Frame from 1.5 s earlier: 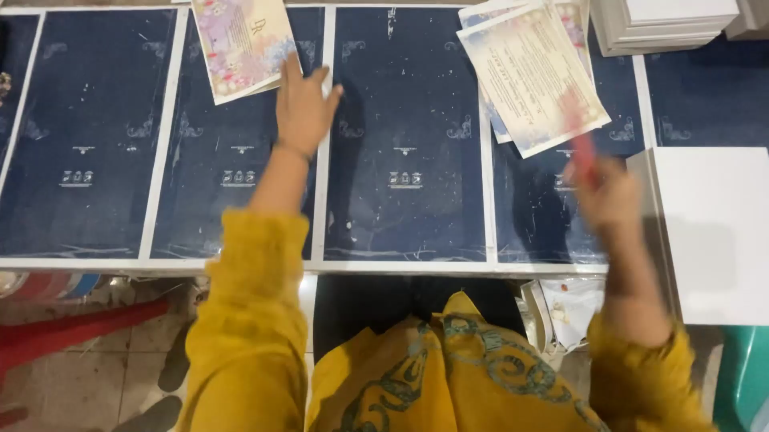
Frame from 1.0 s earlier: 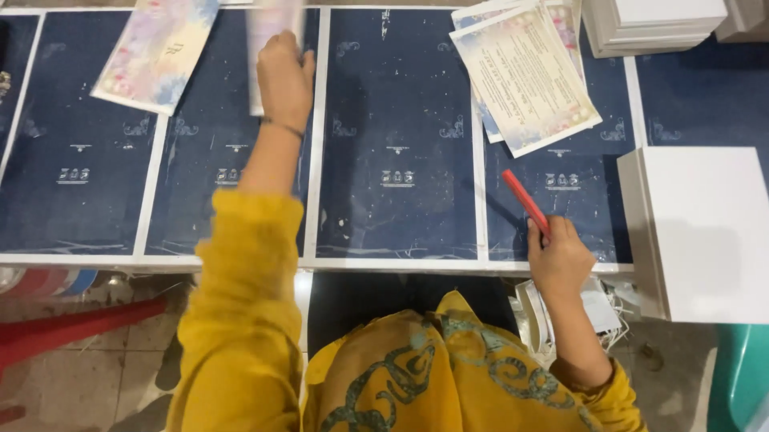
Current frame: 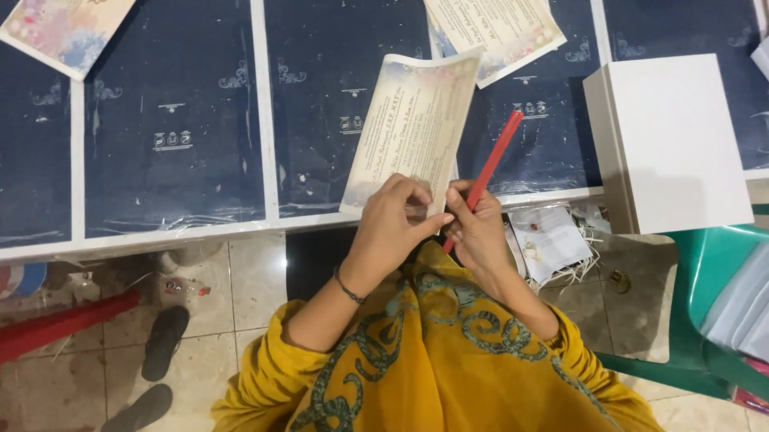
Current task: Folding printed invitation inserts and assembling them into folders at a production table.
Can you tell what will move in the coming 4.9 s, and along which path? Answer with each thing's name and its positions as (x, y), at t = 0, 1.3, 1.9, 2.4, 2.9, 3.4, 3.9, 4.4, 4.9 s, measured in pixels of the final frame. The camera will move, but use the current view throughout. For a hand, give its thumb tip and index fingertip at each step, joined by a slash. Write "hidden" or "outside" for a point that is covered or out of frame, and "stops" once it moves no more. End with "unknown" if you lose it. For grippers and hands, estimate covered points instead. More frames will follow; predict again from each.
red folding stick: (484, 178) (492, 184) (493, 184) (495, 188) (489, 188) (486, 159) (718, 109) (762, 114) (756, 116)
floral printed invitation folder: (411, 134) (403, 143) (402, 143) (400, 142) (403, 145) (378, 136) (360, 154) (362, 145) (363, 143)
white insert board: (679, 144) (679, 144) (679, 144) (679, 144) (679, 144) (679, 144) (679, 144) (667, 137) (660, 138)
left hand: (451, 221)/(428, 206) (447, 231)/(434, 199) (450, 228)/(434, 196) (450, 225)/(437, 192) (440, 214)/(436, 204) (282, 213)/(273, 202) (262, 234)/(255, 223) (277, 211)/(269, 206) (277, 211)/(275, 208)
right hand: (451, 191)/(452, 189) (449, 218)/(452, 209) (448, 225)/(453, 209) (447, 226)/(454, 213) (458, 220)/(458, 213) (478, 200)/(492, 174) (654, 146)/(709, 152) (694, 145)/(751, 152) (679, 146)/(743, 158)

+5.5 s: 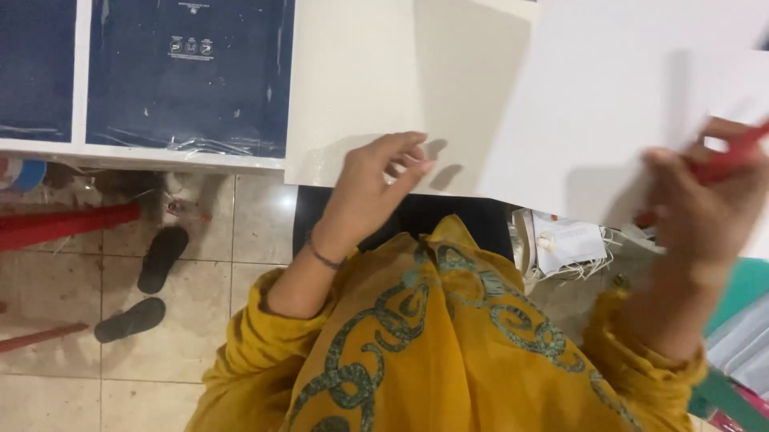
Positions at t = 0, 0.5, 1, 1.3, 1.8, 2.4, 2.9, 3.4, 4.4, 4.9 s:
red folding stick: (719, 166) (596, 87) (556, 87) (545, 88) (527, 78) (503, 129) (507, 84) (403, 48) (569, 105) outside
floral printed invitation folder: (411, 90) (394, 86) (413, 89) (414, 89) (396, 83) (458, 94) (458, 92) (458, 94) (477, 131) outside
white insert board: (625, 102) (487, 92) (490, 95) (486, 97) (470, 97) hidden hidden hidden hidden hidden
left hand: (429, 165)/(430, 137) (415, 170)/(417, 142) (405, 171)/(415, 151) (407, 170)/(413, 153) (350, 172)/(343, 132) (472, 165)/(469, 112) (473, 239)/(497, 186) (467, 226)/(492, 188) (389, 168)/(397, 134) outside
right hand: (649, 146)/(681, 149) (533, 129)/(553, 120) (516, 142)/(544, 133) (514, 139)/(539, 132) (499, 133)/(523, 128) (484, 180)/(511, 123) (506, 123)/(509, 112) (401, 53)/(417, 63) (557, 125)/(552, 99) outside

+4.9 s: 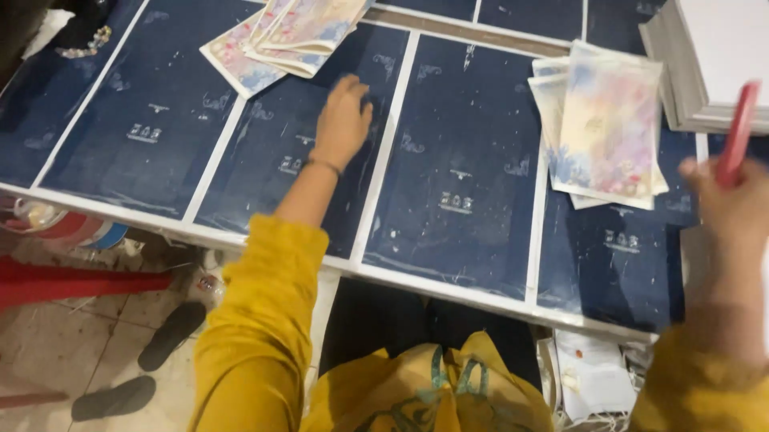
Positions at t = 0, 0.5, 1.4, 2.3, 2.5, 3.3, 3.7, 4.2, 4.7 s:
red folding stick: (737, 138) (577, 248) (594, 232) (569, 299) (568, 301) (711, 260) outside (740, 339) (597, 245)
floral printed invitation folder: hidden (310, 13) (436, 93) (491, 247) (490, 245) (413, 221) (421, 224) (450, 227) (424, 217)
white insert board: outside outside outside outside outside outside (764, 312) (648, 260) (507, 234)
left hand: (367, 104)/(367, 86) (341, 46)/(332, 32) (393, 123)/(402, 115) (523, 310)/(502, 302) (514, 305)/(503, 299) (311, 240)/(306, 234) (316, 225)/(313, 217) (448, 273)/(456, 256) (433, 281)/(437, 263)
right hand: (686, 164)/(707, 172) (593, 264)/(604, 256) (568, 241)/(560, 257) (519, 297)/(521, 295) (515, 299)/(520, 295) (675, 289)/(706, 286) outside (690, 302)/(729, 293) (543, 262)/(560, 256)

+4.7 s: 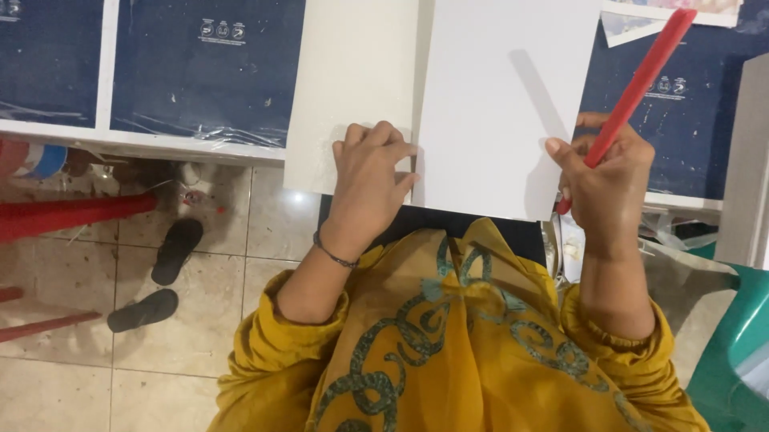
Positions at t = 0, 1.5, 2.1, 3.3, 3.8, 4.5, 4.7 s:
red folding stick: (625, 106) (556, 97) (534, 109) (402, 59) outside outside (590, 107)
floral printed invitation folder: (396, 96) (406, 99) (460, 81) (462, 97) (462, 100) outside outside
white insert board: (505, 106) (489, 109) hidden hidden hidden hidden hidden
left hand: (415, 177)/(418, 155) (353, 216)/(357, 180) (497, 146)/(483, 87) (477, 220)/(485, 199) (433, 180)/(424, 143) outside outside
right hand: (550, 138)/(573, 128) (525, 155)/(549, 146) (513, 166)/(536, 104) (445, 61)/(428, 74) (539, 37)/(550, 29) (713, 20)/(720, 1) (581, 141)/(594, 130)

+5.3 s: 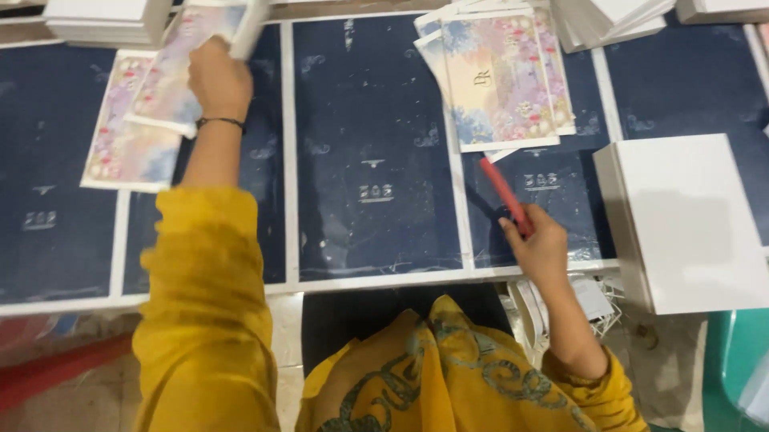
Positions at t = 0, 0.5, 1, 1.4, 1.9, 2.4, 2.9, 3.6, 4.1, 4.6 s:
red folding stick: (506, 198) (501, 218) (490, 243) (488, 247) (483, 251) (464, 217) (599, 183) outside outside (689, 191)
floral printed invitation folder: (234, 26) (425, 204) (414, 214) (411, 218) (405, 220) (404, 220) (353, 219) (357, 223) (362, 219) (366, 226)
white insert board: (693, 223) (693, 223) (693, 223) (693, 223) (693, 223) (693, 223) (693, 223) (684, 224) (687, 215) (692, 203)
left hand: (227, 67)/(229, 59) (356, 216)/(350, 187) (464, 290)/(444, 282) (453, 291)/(444, 282) (450, 293)/(442, 283) (368, 260)/(366, 243) (260, 288)/(250, 290) (258, 270)/(253, 262) (261, 270)/(259, 265) (287, 273)/(291, 265)
right hand: (505, 222)/(516, 214) (467, 239)/(473, 240) (459, 258)/(460, 256) (453, 261)/(456, 260) (447, 264)/(452, 268) (459, 265)/(464, 249) (581, 224)/(600, 212) (701, 224)/(764, 225) (720, 216)/outside (747, 260)/(738, 232)

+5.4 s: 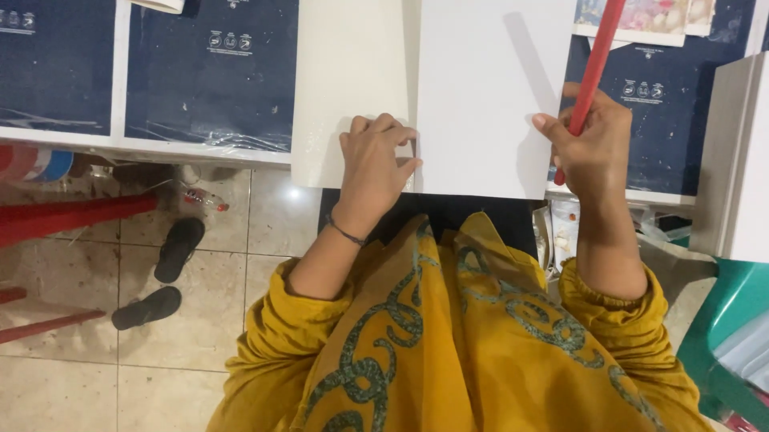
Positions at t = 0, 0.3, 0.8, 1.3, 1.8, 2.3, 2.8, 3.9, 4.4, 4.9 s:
red folding stick: (592, 72) (580, 74) (535, 74) (524, 64) (498, 128) (389, 179) (396, 139) (690, 25) (547, 131) (539, 105)
floral printed invitation folder: (396, 90) (399, 89) (391, 94) (387, 79) (444, 89) (449, 95) (446, 97) outside stops
left hand: (418, 160)/(416, 143) (413, 163)/(418, 144) (424, 207)/(433, 199) (430, 137)/(435, 106) (487, 155)/(474, 108) (493, 234)/(502, 206) (469, 224)/(486, 212) outside outside outside
right hand: (536, 114)/(557, 99) (528, 120)/(567, 127) (516, 130)/(540, 123) (518, 114)/(527, 120) (494, 178)/(509, 131) (415, 184)/(393, 178) (453, 120)/(462, 108) (657, 62)/(675, 47) (561, 149)/(578, 127) (556, 134)/(574, 114)

